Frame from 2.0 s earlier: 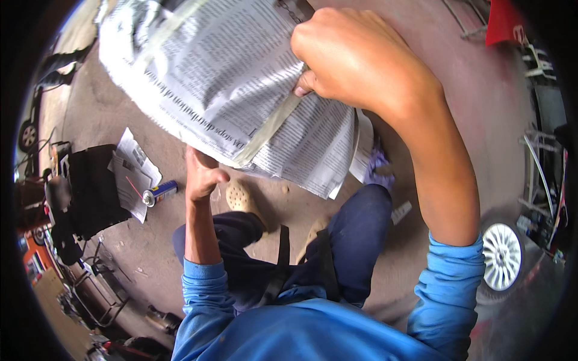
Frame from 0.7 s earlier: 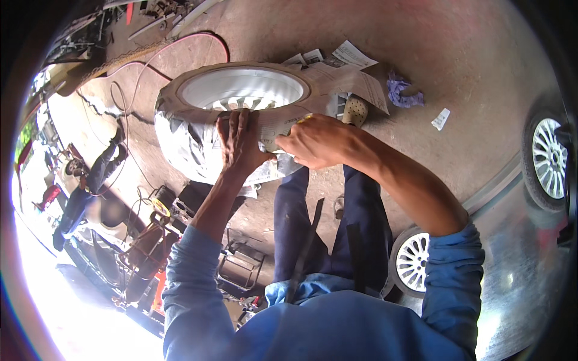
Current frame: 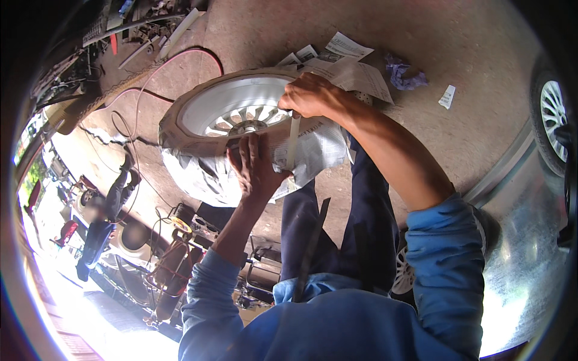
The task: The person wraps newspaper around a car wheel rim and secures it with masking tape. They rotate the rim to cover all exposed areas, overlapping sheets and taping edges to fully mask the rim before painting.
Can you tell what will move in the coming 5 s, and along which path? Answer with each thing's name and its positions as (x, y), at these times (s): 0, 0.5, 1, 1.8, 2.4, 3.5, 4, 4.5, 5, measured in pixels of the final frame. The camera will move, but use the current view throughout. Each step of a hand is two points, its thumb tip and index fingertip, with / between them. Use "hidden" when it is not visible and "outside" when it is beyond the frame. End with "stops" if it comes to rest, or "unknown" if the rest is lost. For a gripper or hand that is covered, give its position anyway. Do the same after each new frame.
car wheel wrapped in newspaper: (246, 135) (236, 130) (236, 129) (240, 132) (257, 138) (232, 142) (214, 148) (204, 163) (234, 170)
newspaper sheet with "World" heading: (359, 79) (339, 72) (319, 67) (320, 64) (326, 57) (241, 68) (182, 88) (160, 124) (192, 157)
left hand: (289, 173)/(263, 134) (295, 174)/(281, 137) (292, 169)/(279, 133) (298, 166)/(278, 129) (264, 104)/(263, 125) (205, 123)/(221, 121) (163, 142)/(194, 138) (163, 175)/(185, 160) (214, 205)/(224, 187)
right hand: (297, 104)/(295, 106) (287, 117)/(289, 119) (288, 123)/(283, 124) (349, 105)/(353, 100) (312, 159)/(312, 159) (284, 128)/(276, 127) (242, 119)/(238, 118) (209, 122)/(211, 121) (229, 126)/(234, 121)

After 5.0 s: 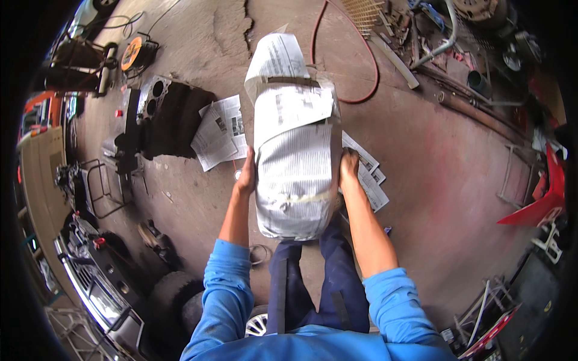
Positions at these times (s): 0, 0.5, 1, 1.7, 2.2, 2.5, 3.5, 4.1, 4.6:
car wheel wrapped in newspaper: (296, 161) (288, 177) (284, 186) (260, 183) (263, 181) (263, 183) (265, 180) stops
roll of masking tape: hidden hidden (348, 213) (314, 223) (313, 223) (309, 223) (309, 219) (309, 217) (320, 188)
newspaper sheet with "World" heading: (289, 92) (271, 151) (274, 195) (230, 198) (230, 192) (230, 196) (238, 200) stops
left hand: (248, 146)/(262, 145) (244, 211)/(261, 196) (250, 239)/(263, 220) (278, 220)/(296, 225) (268, 217)/(281, 217) (278, 220)/(292, 222) (266, 263)/(263, 254) (274, 251)/(276, 245) (288, 248)/(290, 243)
right hand: (344, 149)/(343, 148) (336, 193)/(335, 184) (343, 214)/(347, 206) (298, 241)/(300, 226) (290, 232)/(297, 222) (290, 231)/(301, 221) (286, 230)/(294, 225) (292, 226)/(297, 221) (288, 199)/(306, 189)

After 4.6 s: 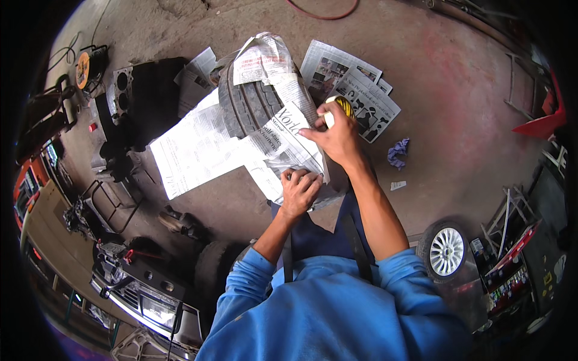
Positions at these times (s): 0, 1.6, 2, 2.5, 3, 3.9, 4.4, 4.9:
car wheel wrapped in newspaper: (273, 117) (278, 116) (276, 123) (279, 123) (295, 118) (311, 125) (310, 128) (312, 132)
roll of masking tape: (338, 111) (348, 143) (341, 128) (341, 124) (358, 165) (346, 207) (327, 195) (336, 202)
newspaper sheet with "World" heading: (253, 149) (258, 146) (262, 148) (262, 145) (256, 139) (270, 134) (269, 137) (270, 140)
left hand: (319, 185)/(321, 179) (319, 184)/(324, 179) (273, 191)/(253, 182) (309, 189)/(319, 164) (323, 173)/(326, 146) (312, 190)/(313, 180) (308, 192)/(311, 181) (308, 182)/(308, 176)
right hand: (306, 132)/(322, 115) (321, 164)/(337, 149) (325, 145)/(336, 134) (324, 141)/(335, 129) (327, 194)/(344, 166) (333, 217)/(336, 194) (306, 202)/(321, 175) (326, 206)/(333, 191)

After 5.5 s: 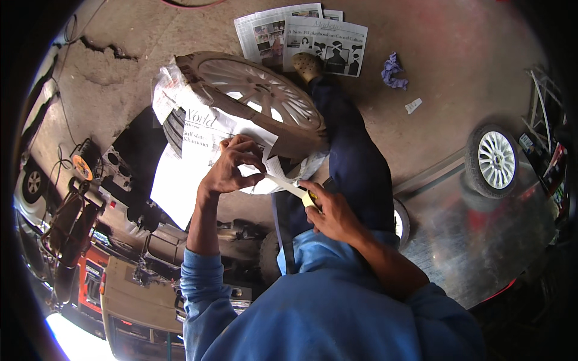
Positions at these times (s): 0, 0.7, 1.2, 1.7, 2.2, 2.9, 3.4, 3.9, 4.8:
car wheel wrapped in newspaper: (239, 119) (242, 119) (242, 116) (240, 118) (237, 121) (227, 113) (225, 114) (236, 118) (235, 119)
roll of masking tape: (312, 199) (349, 179) (325, 143) (323, 143) (322, 137) (323, 136) (323, 134) (319, 137) (313, 179)
newspaper sheet with "World" heading: (201, 155) (204, 154) (199, 157) (196, 160) (198, 161) (191, 163) stops
left hand: (258, 180)/(263, 168) (276, 179)/(271, 164) (256, 160)/(254, 154) (251, 149)/(245, 139) (249, 164)/(252, 148) (272, 155)/(256, 147) (262, 154)/(258, 148) (248, 152)/(245, 148) (252, 150)/(247, 146)
right hand: (308, 210)/(301, 186) (341, 180)/(339, 162) (294, 166)/(298, 156) (293, 159)/(300, 155) (293, 157)/(302, 153) (302, 156)/(309, 151) (303, 154)/(309, 150) (293, 159)/(301, 155) (314, 186)/(313, 168)

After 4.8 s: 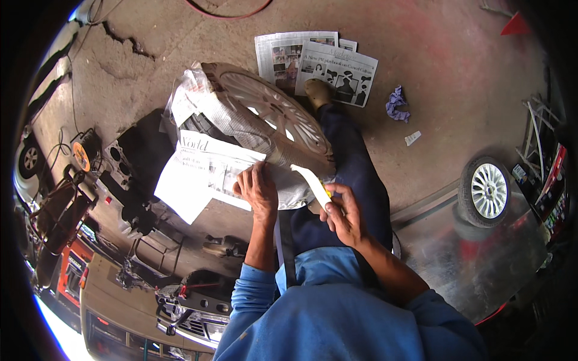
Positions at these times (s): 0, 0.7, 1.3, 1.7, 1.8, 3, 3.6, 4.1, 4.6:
car wheel wrapped in newspaper: (253, 134) (255, 134) (256, 134) (256, 133) (258, 135) (255, 136) (257, 136) (261, 133) (265, 138)
roll of masking tape: (325, 199) (296, 195) (294, 196) (306, 195) (306, 195) (317, 205) (324, 201) (331, 198) (323, 193)
newspaper sheet with "World" heading: (203, 170) (205, 168) (207, 169) (207, 169) (207, 170) (206, 170) (208, 173) (213, 172) (214, 173)
left hand: (266, 166)/(262, 161) (269, 180)/(267, 171) (268, 183)/(264, 175) (263, 174)/(261, 170) (260, 169)/(259, 167) (258, 161)/(250, 163) (296, 176)/(239, 166) (294, 174)/(236, 161) (292, 174)/(233, 160)
right hand: (326, 205)/(325, 188) (296, 209)/(295, 190) (295, 212)/(291, 194) (300, 203)/(305, 188) (301, 202)/(308, 190) (304, 177)/(311, 175) (304, 178)/(312, 173) (324, 198)/(329, 195) (321, 181)/(326, 180)

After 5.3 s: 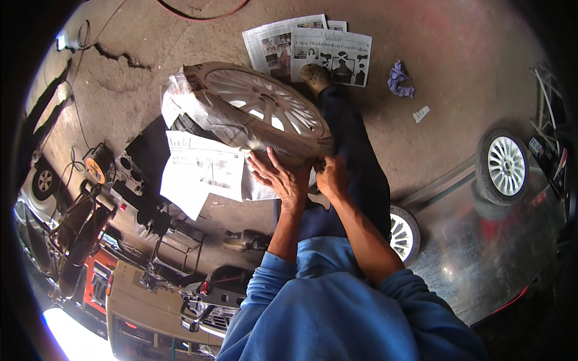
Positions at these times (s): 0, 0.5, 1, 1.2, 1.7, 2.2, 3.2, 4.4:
car wheel wrapped in newspaper: (248, 128) (245, 127) (234, 127) (217, 139) (223, 140) (221, 139) (217, 146) (208, 152)
roll of masking tape: (318, 177) (328, 173) (292, 98) (266, 105) (279, 117) (277, 120) (252, 129) (256, 116)
newspaper sheet with "World" heading: (203, 170) (201, 170) (208, 165) (200, 169) (200, 169) (197, 171) (203, 166) (174, 185)
left hand: (316, 160)/(266, 148) (316, 163)/(275, 145) (320, 166)/(286, 143) (254, 170)/(240, 159) (240, 141)/(248, 135) (244, 145)/(243, 141) (240, 127)/(239, 133) (217, 170)/(216, 161)
right hand: (317, 165)/(319, 160) (329, 152)/(328, 154) (284, 118)/(287, 94) (264, 130)/(259, 95) (268, 147)/(277, 104) (268, 147)/(271, 108) (261, 149)/(247, 151) (256, 142)/(248, 116)

